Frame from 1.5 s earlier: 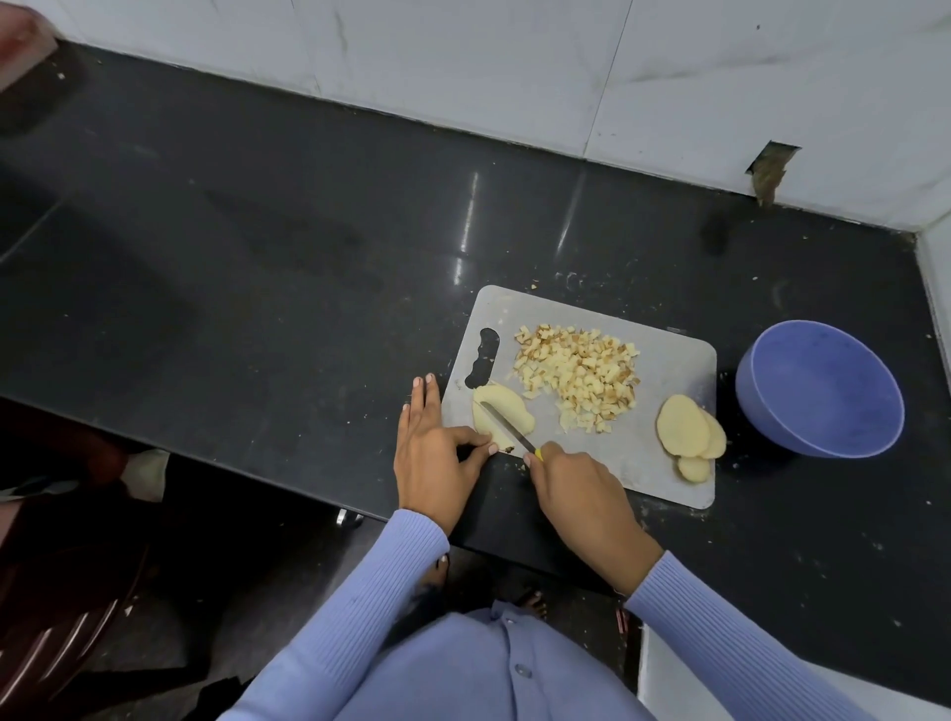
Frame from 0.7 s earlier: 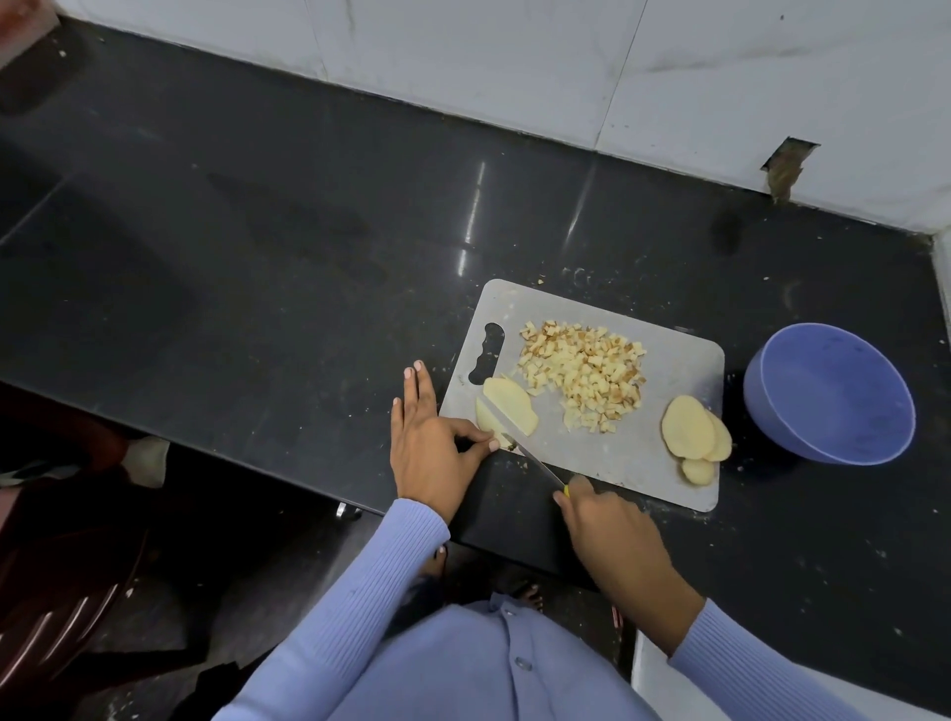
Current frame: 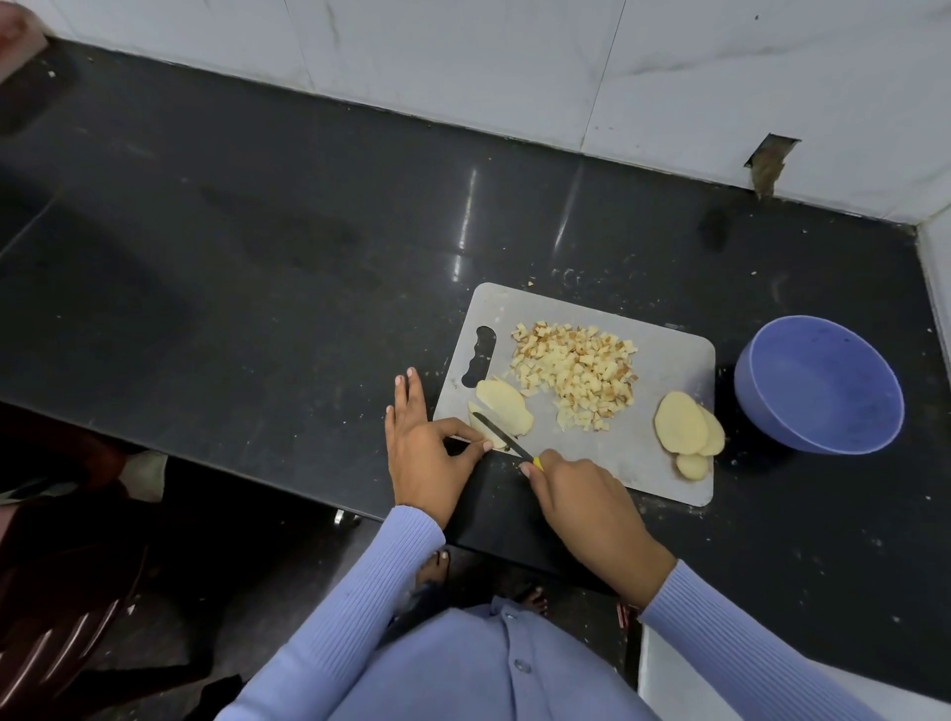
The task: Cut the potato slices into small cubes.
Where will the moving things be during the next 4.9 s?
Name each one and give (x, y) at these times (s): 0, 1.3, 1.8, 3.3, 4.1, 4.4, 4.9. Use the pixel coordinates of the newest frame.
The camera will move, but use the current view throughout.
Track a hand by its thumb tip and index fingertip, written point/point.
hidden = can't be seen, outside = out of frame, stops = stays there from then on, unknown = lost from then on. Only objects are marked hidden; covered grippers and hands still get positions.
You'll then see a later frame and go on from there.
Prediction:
yellow-handled knife: (522, 452) (562, 455) (593, 451) (539, 500) (524, 445) (529, 486) (543, 501)
left hand: (487, 438)/(483, 437) (490, 441)/(486, 407) (497, 433)/(509, 406) (510, 443)/(512, 433) (508, 435)/(512, 412) stops
right hand: (523, 456)/(541, 467) (560, 462)/(579, 484) (589, 460)/(599, 498) (533, 512)/(537, 538) (520, 449)/(527, 471) (524, 497)/(530, 521) (537, 509)/(541, 536)

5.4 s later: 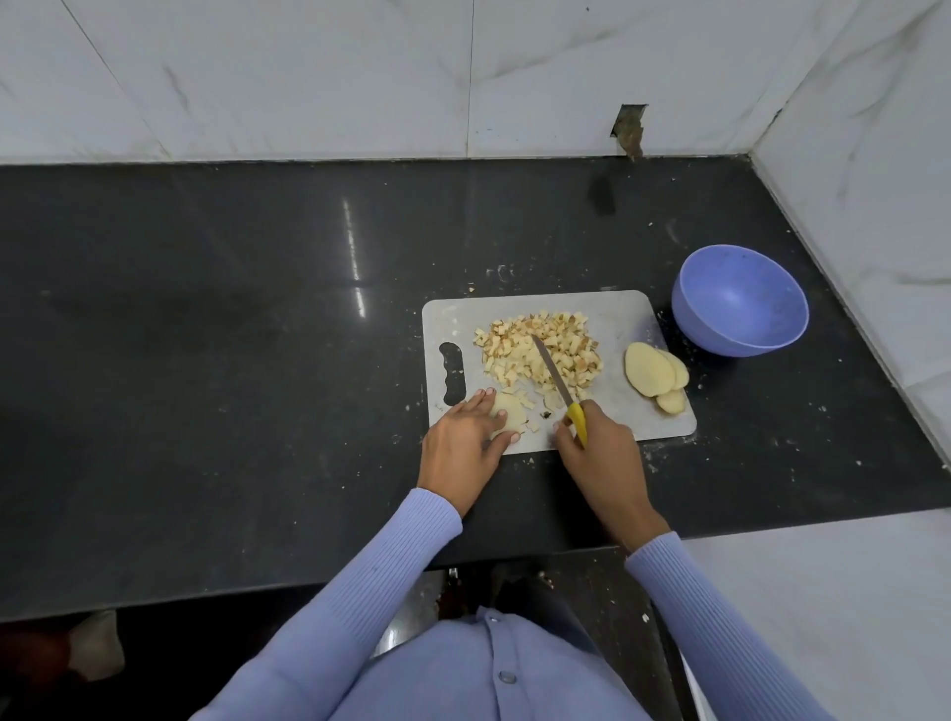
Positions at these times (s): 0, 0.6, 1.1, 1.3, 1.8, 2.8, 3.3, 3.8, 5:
yellow-handled knife: (566, 395) (557, 387) (547, 403) (549, 395) (534, 418) (582, 459) (528, 427) (567, 477) (561, 485)
left hand: (512, 433)/(502, 412) (518, 431)/(505, 408) (511, 432)/(503, 407) (510, 432)/(502, 404) (510, 437)/(502, 418) (508, 438)/(495, 420) (502, 433)/(493, 419) (502, 440)/(500, 433) (498, 445)/(494, 441)
right hand: (558, 419)/(570, 425) (559, 413)/(562, 420) (553, 424)/(568, 447) (555, 419)/(568, 446) (533, 424)/(545, 440) (582, 468)/(596, 495) (525, 429)/(537, 459) (570, 485)/(578, 502) (561, 494)/(576, 513)

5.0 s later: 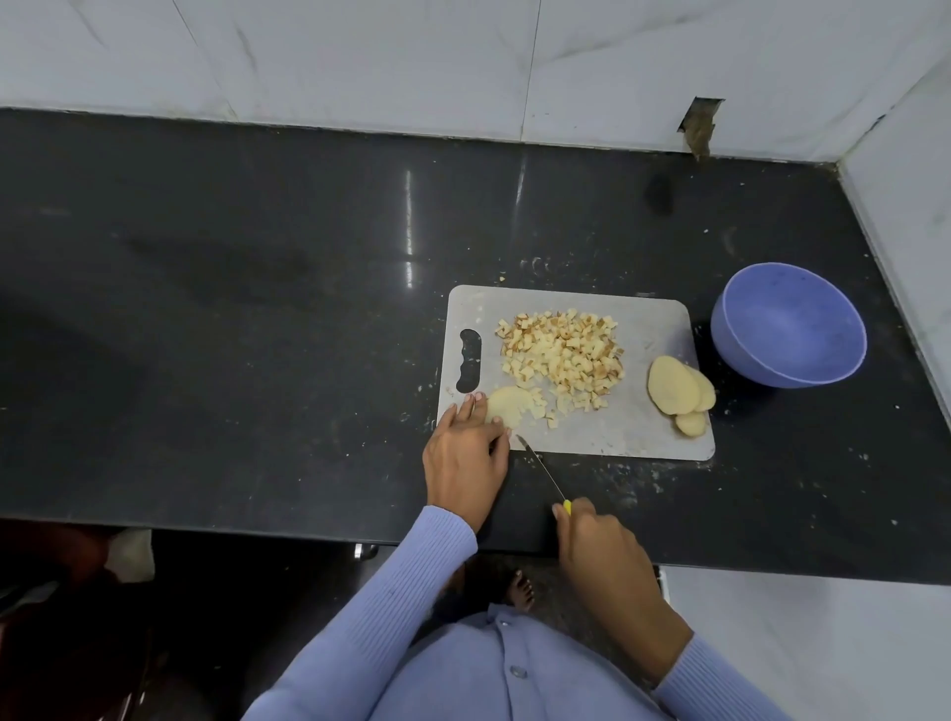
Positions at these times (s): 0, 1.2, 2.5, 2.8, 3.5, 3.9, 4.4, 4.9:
yellow-handled knife: (557, 489) (548, 474) (520, 440) (520, 448) (537, 458) (508, 446) (540, 482) (567, 390)
left hand: (503, 439)/(499, 435) (488, 442)/(492, 437) (489, 437)/(487, 427) (486, 440)/(490, 431) (479, 433)/(476, 421) (479, 432)/(477, 432) (478, 436)/(477, 433) (497, 418)/(488, 390)
right hand: (555, 499)/(568, 520) (547, 481)/(558, 497) (516, 444)/(526, 472) (519, 452)/(528, 470) (535, 464)/(548, 499) (507, 447)/(516, 468) (538, 490)/(554, 511) (568, 418)/(561, 424)

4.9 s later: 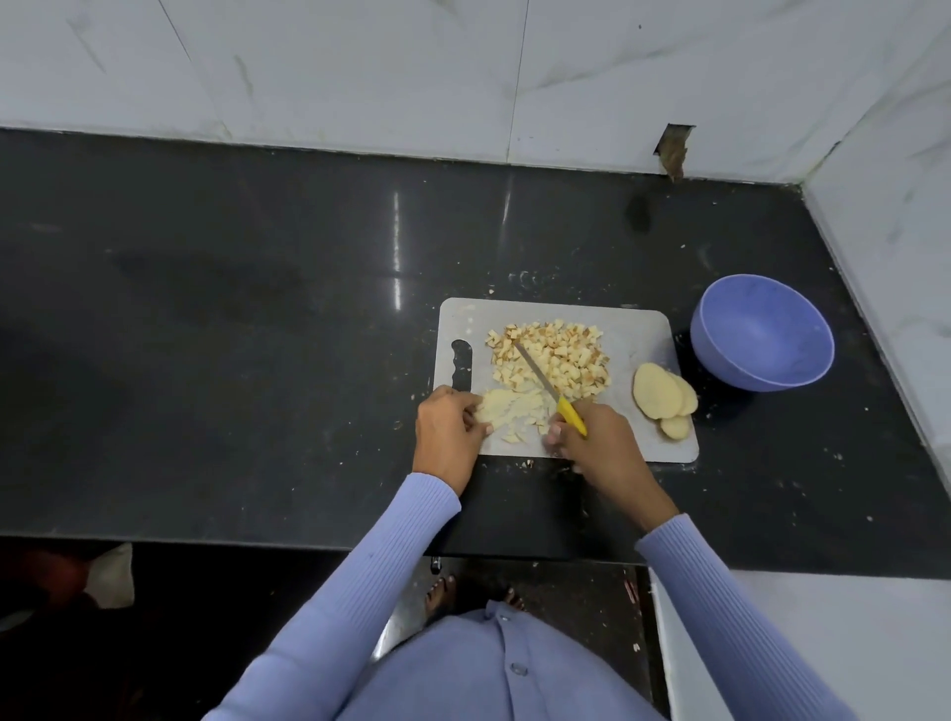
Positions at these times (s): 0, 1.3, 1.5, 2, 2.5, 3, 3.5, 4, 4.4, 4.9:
yellow-handled knife: (556, 395) (592, 371) (604, 366) (573, 355) (709, 333) (755, 369) (701, 373) (562, 392) (530, 428) (540, 447)
potato slice: (657, 391) (657, 391) (657, 391) (657, 391) (657, 391) (674, 389) (632, 380) (500, 424) (490, 423) (490, 423)
left hand: (489, 425)/(480, 397) (514, 416)/(514, 408) (514, 386)/(523, 383) (529, 372)/(533, 367) (603, 376)/(606, 355) (672, 419)/(674, 353) (625, 418)/(613, 376) (512, 469)/(487, 434) (508, 471)/(486, 443) (506, 426)/(491, 392)
right hand: (558, 423)/(551, 428) (551, 413)/(575, 408) (562, 405)/(586, 407) (548, 386)/(567, 385) (671, 361)/(685, 369) (722, 397)/(731, 404) (674, 403)/(683, 408) (548, 409)/(573, 426) (532, 432)/(548, 451) (543, 458)/(560, 470)

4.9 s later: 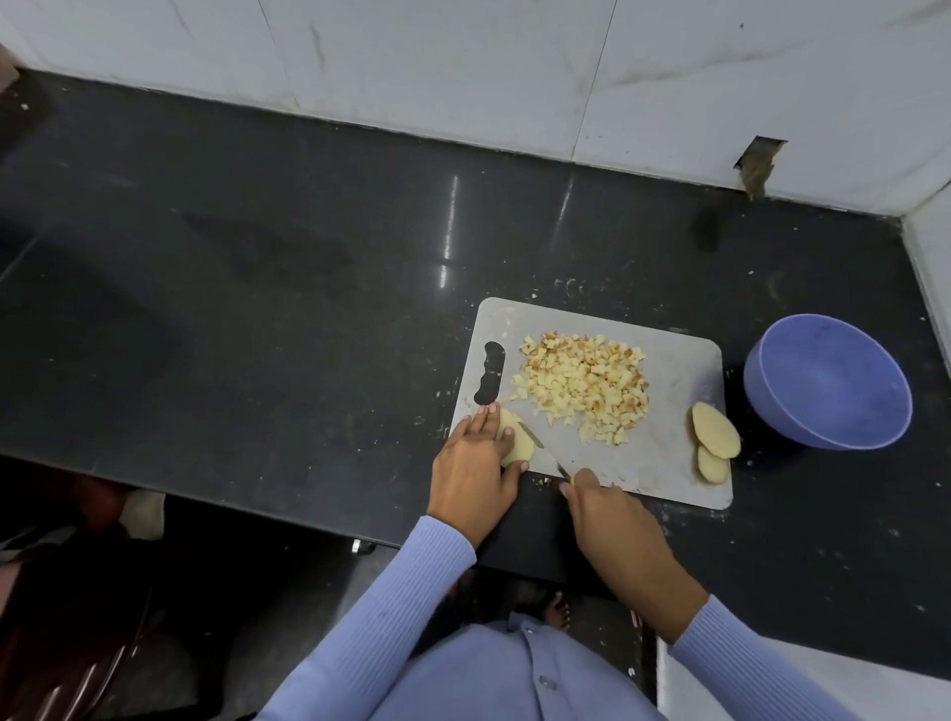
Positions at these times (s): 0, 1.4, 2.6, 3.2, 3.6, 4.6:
yellow-handled knife: (560, 468) (583, 493) (581, 499) (552, 456) (507, 369) (547, 405)
left hand: (528, 442)/(517, 403) (514, 477)/(502, 469) (513, 462)/(497, 464) (509, 463)/(498, 473) (511, 463)/(501, 473) (512, 468)/(498, 464)
right hand: (561, 480)/(577, 495) (583, 503)/(600, 525) (581, 511)/(599, 531) (546, 462)/(568, 486) (482, 408)/(511, 397) (533, 419)/(552, 429)

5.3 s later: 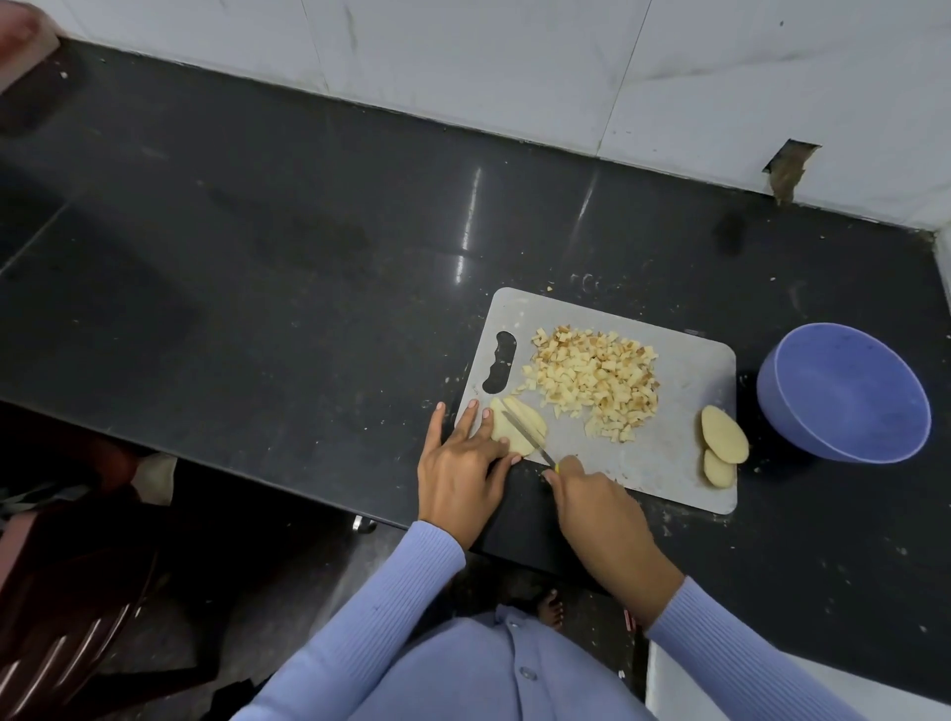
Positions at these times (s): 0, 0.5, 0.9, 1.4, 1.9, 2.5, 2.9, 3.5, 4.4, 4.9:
yellow-handled knife: (545, 456) (583, 501) (563, 474) (541, 450) (572, 494) (581, 486) (552, 457) (530, 455) (557, 474) (544, 457)
right hand: (546, 469)/(562, 477) (581, 512)/(599, 533) (564, 482)/(578, 505) (538, 457)/(553, 476) (571, 504)/(589, 521) (580, 495)/(595, 521) (550, 459)/(563, 481) (528, 464)/(544, 473) (557, 481)/(571, 501) (543, 463)/(560, 490)

